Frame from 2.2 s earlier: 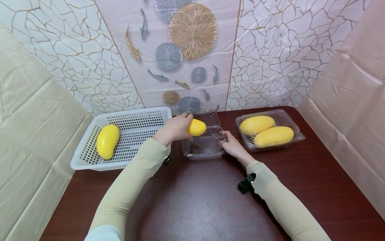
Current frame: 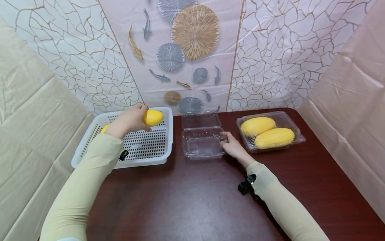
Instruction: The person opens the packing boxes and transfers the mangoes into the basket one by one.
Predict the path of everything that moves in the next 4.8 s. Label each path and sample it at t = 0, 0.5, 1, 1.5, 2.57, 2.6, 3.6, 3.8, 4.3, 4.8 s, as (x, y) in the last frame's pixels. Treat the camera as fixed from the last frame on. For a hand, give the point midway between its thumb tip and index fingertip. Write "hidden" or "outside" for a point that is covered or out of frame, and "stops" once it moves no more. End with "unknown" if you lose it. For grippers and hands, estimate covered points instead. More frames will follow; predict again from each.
small yellow mango: (150, 118) (140, 114) (133, 113) (130, 114) (131, 118) (132, 119) (133, 123) (133, 123) (133, 126) (134, 127)
left hand: (154, 121) (145, 117) (139, 118) (135, 118) (137, 122) (137, 122) (138, 124) stops

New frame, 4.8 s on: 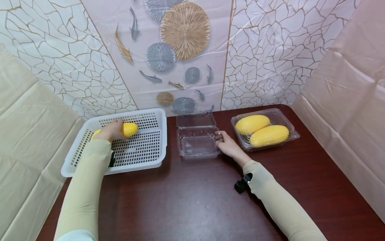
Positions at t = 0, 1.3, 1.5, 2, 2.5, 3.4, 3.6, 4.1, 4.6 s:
left hand: (130, 130) (130, 133) (130, 133) (131, 133) (131, 133) (132, 127) (132, 126) (139, 129) (156, 139)

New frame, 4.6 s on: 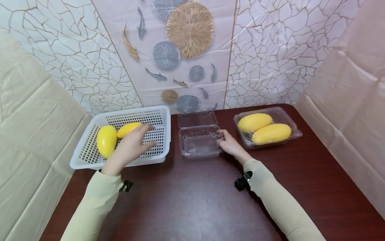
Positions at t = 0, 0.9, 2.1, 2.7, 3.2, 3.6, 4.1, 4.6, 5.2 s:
small empty clear plastic box: (200, 135) (197, 137) (188, 140) (186, 141) (186, 140) stops
left hand: (160, 135) (191, 154) (181, 161) (178, 165) (184, 161) (188, 156) (195, 142) (215, 131) (236, 129)
right hand: (221, 135) (220, 136) (209, 140) (206, 141) (208, 138) (212, 136) (215, 135) (230, 127) (285, 120)

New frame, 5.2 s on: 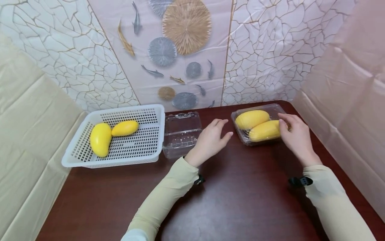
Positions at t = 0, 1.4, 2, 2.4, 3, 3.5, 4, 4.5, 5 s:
clear clamshell box with two mangoes: (263, 125) (253, 127) (248, 131) stops
left hand: (233, 127) (236, 137) (231, 142) (231, 144) (233, 152) stops
right hand: (281, 117) (282, 129) (278, 134) (278, 136) (277, 132) (248, 138) (240, 143) stops

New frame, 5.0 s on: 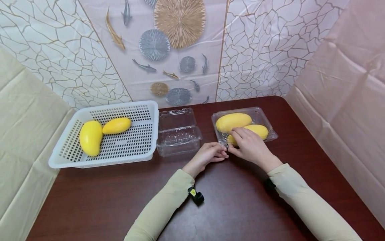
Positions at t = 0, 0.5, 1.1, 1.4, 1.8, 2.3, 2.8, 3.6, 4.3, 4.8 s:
right hand: (234, 139) (234, 138) (237, 137) (238, 137) (244, 135) (256, 131) (268, 130) (269, 130) (268, 129) (271, 125)

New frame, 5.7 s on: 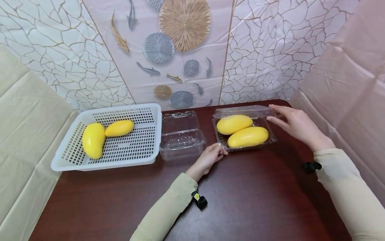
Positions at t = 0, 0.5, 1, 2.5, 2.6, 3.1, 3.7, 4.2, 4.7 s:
right hand: (272, 113) (271, 93) (270, 83) (260, 87) (257, 88) (247, 101) (264, 127) (274, 133) (272, 132)

